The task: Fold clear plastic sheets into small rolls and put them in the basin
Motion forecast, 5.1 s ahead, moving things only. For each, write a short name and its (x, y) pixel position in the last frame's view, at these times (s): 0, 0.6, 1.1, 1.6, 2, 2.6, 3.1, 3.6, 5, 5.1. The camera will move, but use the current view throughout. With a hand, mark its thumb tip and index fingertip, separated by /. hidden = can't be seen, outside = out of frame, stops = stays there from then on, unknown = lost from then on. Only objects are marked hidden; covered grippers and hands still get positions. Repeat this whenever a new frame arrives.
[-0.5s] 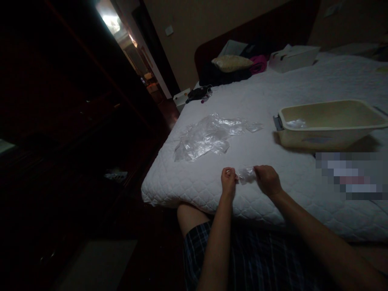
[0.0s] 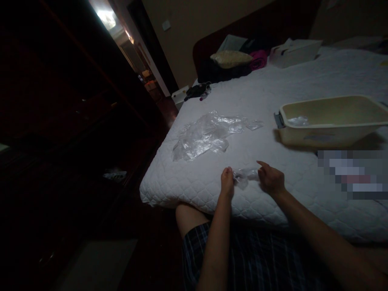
clear plastic sheet: (245, 176) (244, 173) (243, 176) (247, 177) (247, 174) (245, 177) (254, 174) (258, 169) (254, 177) (253, 174)
left hand: (231, 166)/(234, 172) (237, 170)/(235, 169) (224, 164)/(234, 170) (238, 170)/(234, 171) (230, 167)/(229, 169) (232, 168)/(229, 169) (236, 169)/(233, 171) (240, 171)/(234, 165) (233, 160)/(230, 160) (235, 162)/(228, 158)
right hand: (257, 171)/(256, 163) (252, 171)/(250, 171) (258, 170)/(260, 163) (261, 166)/(259, 164) unknown

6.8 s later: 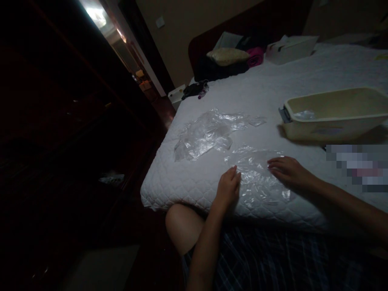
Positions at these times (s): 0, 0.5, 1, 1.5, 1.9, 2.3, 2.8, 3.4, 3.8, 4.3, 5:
clear plastic sheet: (258, 176) (260, 173) (258, 173) (257, 170) (254, 168) (252, 166) (251, 166) (251, 169) (254, 170) (255, 171) (253, 166)
left hand: (238, 181)/(240, 172) (241, 187)/(247, 182) (240, 189)/(241, 188) (239, 189)/(241, 183) (241, 186)/(239, 183) (241, 182)/(239, 182) (244, 182)/(239, 181) (244, 187)/(242, 189) (246, 186)/(246, 184) (245, 194)/(247, 192) (243, 195)/(246, 190)
right hand: (273, 171)/(268, 171) (253, 201)/(246, 198) (253, 203)/(247, 203) (249, 186)/(248, 187) (249, 182)/(249, 182) (253, 178)/(252, 172) (254, 180)/(251, 182) (256, 179)/(254, 179) (267, 180)/(263, 179) (268, 200)/(254, 197) (255, 185)/(251, 181)

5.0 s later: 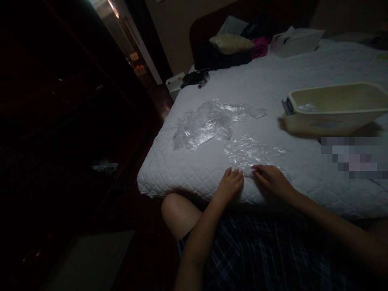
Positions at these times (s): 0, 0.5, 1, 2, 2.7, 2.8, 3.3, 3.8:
left hand: (241, 182)/(244, 178) (242, 182)/(243, 178) (242, 182)/(243, 178) (247, 180)/(247, 177) (252, 184)/(254, 175) stops
right hand: (254, 172)/(250, 170) (248, 166)/(247, 165) (243, 165)/(243, 165) (261, 159)/(257, 155) (272, 178)/(264, 174) (274, 177)/(263, 173) (263, 167)/(261, 160) (256, 167)/(253, 165)

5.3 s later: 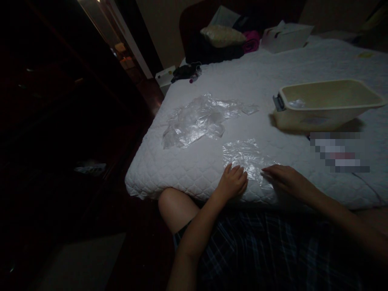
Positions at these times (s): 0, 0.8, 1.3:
right hand: (269, 176)/(261, 173) (271, 182)/(258, 177) (264, 182)/(257, 175)

